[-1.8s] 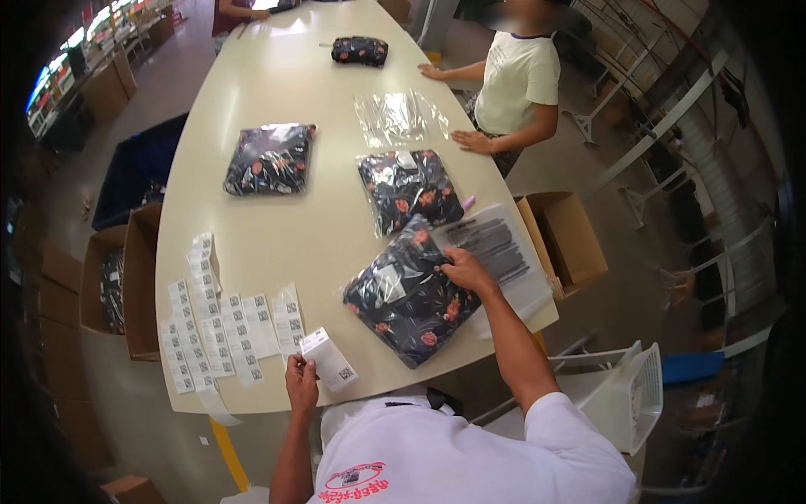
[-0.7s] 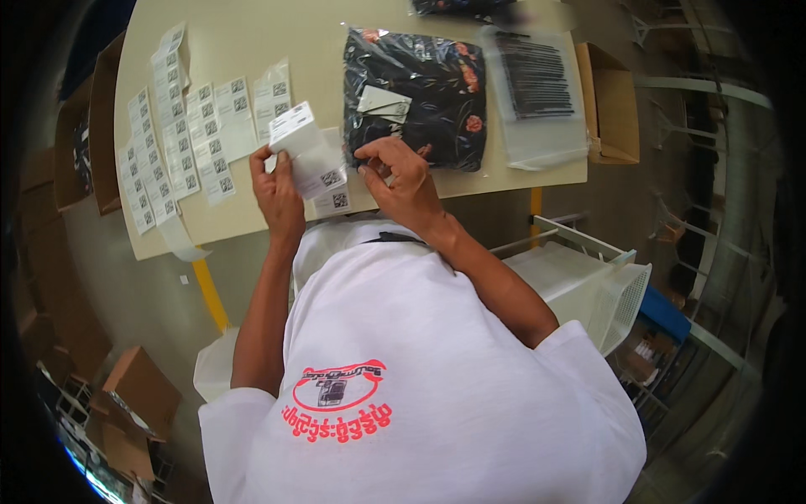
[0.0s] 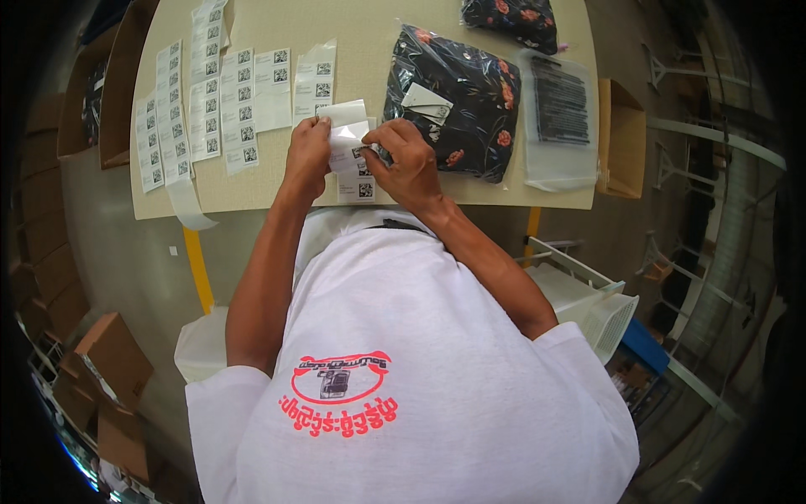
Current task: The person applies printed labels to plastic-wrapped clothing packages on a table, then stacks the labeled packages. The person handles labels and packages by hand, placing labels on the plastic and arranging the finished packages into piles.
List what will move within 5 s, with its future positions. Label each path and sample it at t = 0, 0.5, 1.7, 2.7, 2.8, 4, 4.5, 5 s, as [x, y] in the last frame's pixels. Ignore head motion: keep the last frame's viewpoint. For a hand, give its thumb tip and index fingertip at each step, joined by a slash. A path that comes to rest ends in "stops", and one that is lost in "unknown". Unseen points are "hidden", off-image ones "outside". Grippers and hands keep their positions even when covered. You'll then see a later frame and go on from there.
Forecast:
bagged dark floral garment: [453, 103] [453, 103] [453, 103] [453, 103] [453, 103] [453, 104] [474, 89] [302, 405]
left hand: [326, 118]/[336, 122] [328, 116]/[341, 120] [374, 129]/[362, 109] [466, 178]/[478, 166] [466, 179]/[479, 166] [410, 87]/[378, 63] [393, 77]/[381, 67] [332, 389]/[337, 398]
right hand: [369, 151]/[372, 142] [377, 157]/[382, 154] [512, 176]/[509, 153] [499, 172]/[495, 150] [499, 172]/[495, 150] [503, 137]/[489, 130] [553, 76]/[530, 67] [392, 216]/[380, 225]

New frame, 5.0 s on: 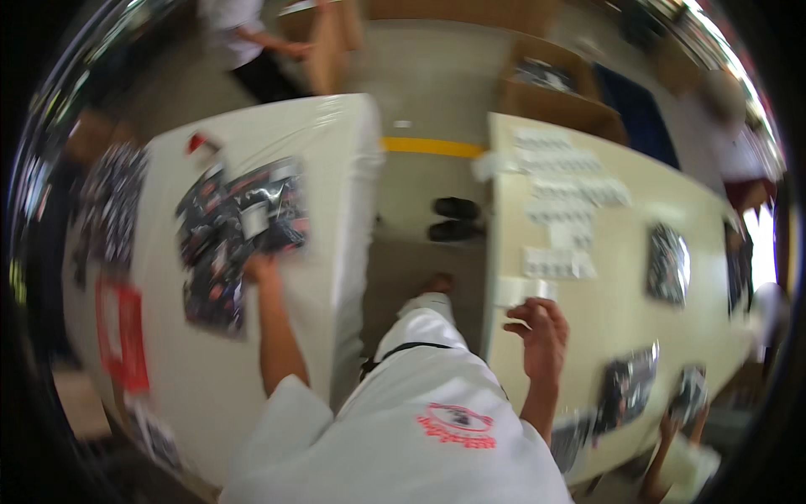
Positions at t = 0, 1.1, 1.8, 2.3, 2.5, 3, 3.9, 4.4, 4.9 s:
bagged dark floral garment: [627, 388] [628, 367] [599, 350] stops
strip of white QR-code labels: [523, 291] [523, 291] [523, 291] [535, 293] [553, 284] [575, 282] [570, 289] [585, 293] [615, 319]
left hand: [270, 249]/[257, 251] [551, 280]/[557, 275] [526, 260]/[523, 255] [537, 285]/[531, 278] [561, 265]/[553, 267] [596, 265]/[586, 273] [585, 288]/[578, 292] [592, 271]/[588, 273] [599, 270]/[603, 249]
right hand: [537, 308]/[526, 302] [600, 370]/[591, 373] [549, 387]/[563, 394] [535, 312]/[538, 315] [554, 315]/[559, 316] [567, 299]/[577, 300] [572, 306]/[580, 311] [594, 418]/[599, 422] [577, 397]/[583, 392]

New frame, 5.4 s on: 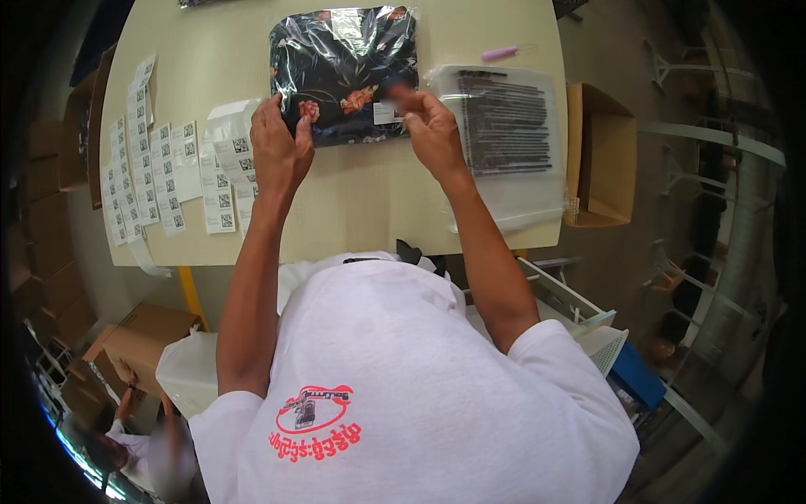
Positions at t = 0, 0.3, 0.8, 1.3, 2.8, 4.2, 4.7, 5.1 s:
bagged dark floral garment: [345, 76] [342, 76] [130, 303] [317, 467] hidden hidden hidden hidden
bagged dark floral garment: hidden hidden [69, 218] [69, 218] outside [360, 145] stops
strip of white QR-code labels: [237, 157] [237, 157] [237, 157] [237, 157] [237, 157] [252, 184] [229, 189] [222, 191]
left hand: [303, 117]/[279, 97] [312, 98]/[299, 90] [146, 354]/[133, 339] [330, 443]/[333, 444] [320, 18]/[316, 28] [259, 120]/[252, 125] [233, 133]/[236, 136] [236, 129]/[243, 136]
right hand: [407, 114]/[404, 100] [422, 98]/[422, 90] [348, 47]/[322, 70] [276, 120]/[274, 141] [355, 136]/[368, 112] [287, 138]/[288, 125] [269, 145]/[270, 135] [258, 148]/[254, 133]

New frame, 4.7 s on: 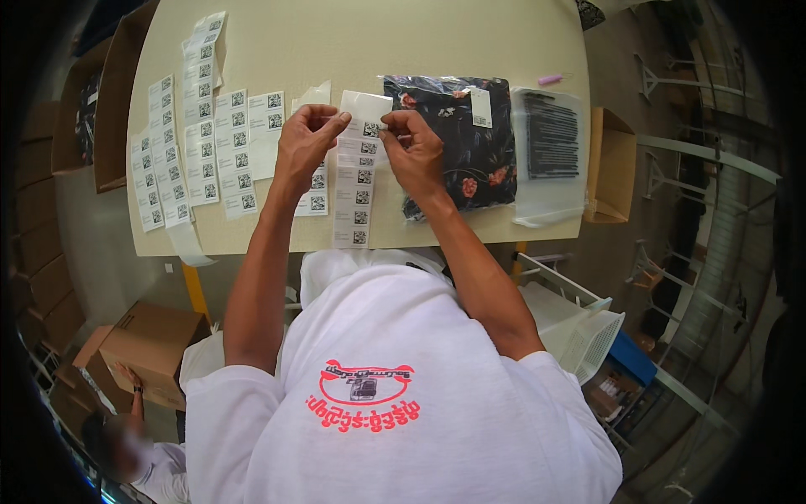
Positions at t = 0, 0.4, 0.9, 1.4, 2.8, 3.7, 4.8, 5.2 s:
bagged dark floral garment: [453, 144] [453, 144] [453, 144] [453, 144] [453, 144] [453, 144] [538, 223] [557, 386]
left hand: [345, 112]/[337, 116] [355, 109]/[353, 117] [350, 113]/[353, 114] [348, 112]/[350, 116] [320, 105]/[308, 105] [475, 204]/[490, 186] [561, 186]/[560, 161] [577, 369]/[597, 375]
right hand: [383, 131]/[386, 121] [377, 132]/[377, 117] [373, 137]/[379, 128] [376, 136]/[380, 127] [550, 185]/[559, 174] [512, 184]/[504, 167] [511, 233]/[506, 221] [515, 383]/[518, 380]

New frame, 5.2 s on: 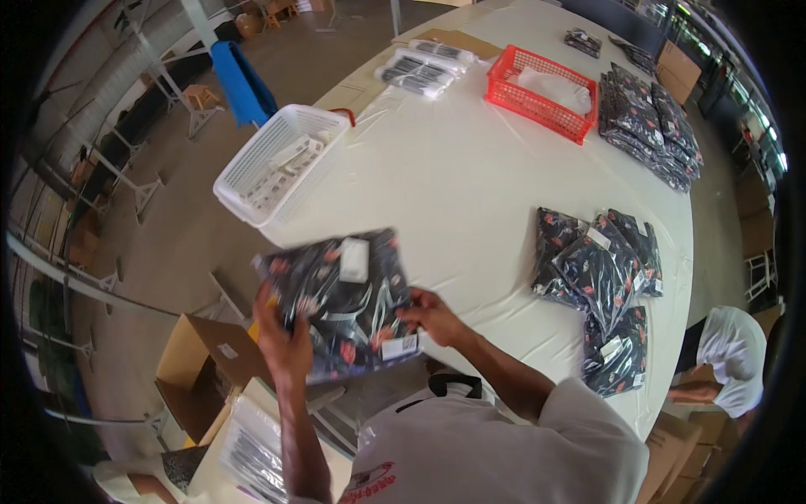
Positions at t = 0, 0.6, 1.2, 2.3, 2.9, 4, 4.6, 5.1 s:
bagged dark floral garment: [601, 268] [601, 268] [601, 268] [601, 268] [601, 268] [550, 253] [548, 223] [554, 216]
bagged dark floral garment: [340, 302] [416, 148] [420, 129] [418, 121] stops
bagged dark floral garment: [557, 252] [557, 252] [556, 245] [482, 147] [483, 158] [483, 148] stops
left hand: [299, 313]/[267, 281] [399, 160]/[395, 131] [414, 137]/[415, 116] [418, 138]/[417, 111] [429, 147]/[434, 124] [520, 249]/[516, 222] [532, 229]/[521, 211] [499, 178]/[498, 154]
right hand: [396, 314]/[389, 302] [504, 229]/[529, 226] [556, 280]/[570, 296] [470, 164]/[485, 165] [449, 149]/[468, 136] [564, 275]/[570, 266] [581, 239]/[588, 244] [540, 235]/[563, 216]

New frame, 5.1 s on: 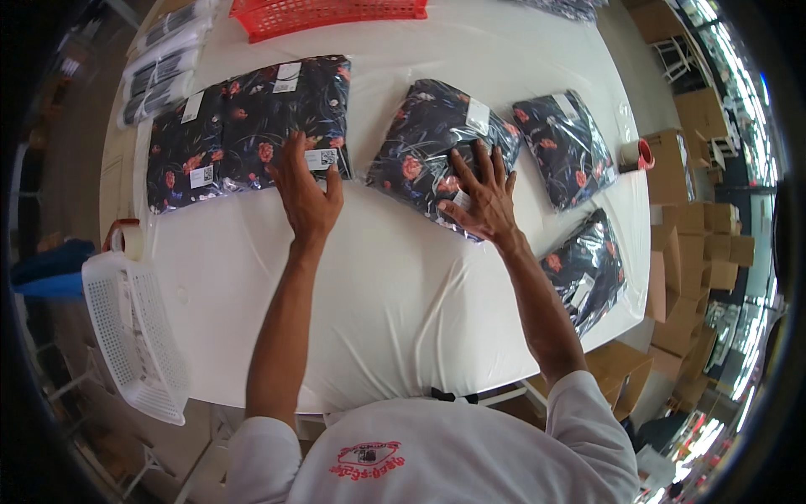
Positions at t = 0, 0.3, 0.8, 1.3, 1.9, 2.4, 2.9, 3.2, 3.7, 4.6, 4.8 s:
bagged dark floral garment: [441, 157] [423, 118] [403, 113] stops
bagged dark floral garment: [564, 147] [564, 147] [564, 147] [564, 147] [568, 142] [499, 228] [381, 297] [244, 283] [201, 265] [208, 260] [208, 260]
left hand: [330, 166]/[306, 135] [318, 128]/[299, 95] [352, 130]/[338, 90] [391, 144]/[378, 104] [392, 148]/[372, 106] [451, 276]/[436, 247] [329, 293]/[320, 279] [200, 275]/[195, 270] [201, 268]/[172, 253] [207, 256]/[185, 236] [189, 264]/[167, 243]
right hand: [436, 208]/[455, 154] [424, 166]/[430, 112] [415, 158]/[411, 101] [383, 123]/[387, 85] [536, 152]/[560, 128] [497, 244]/[511, 212] [432, 291]/[455, 268] [282, 276]/[293, 247] [240, 255]/[252, 229] [217, 278]/[215, 245] [289, 270]/[287, 242]

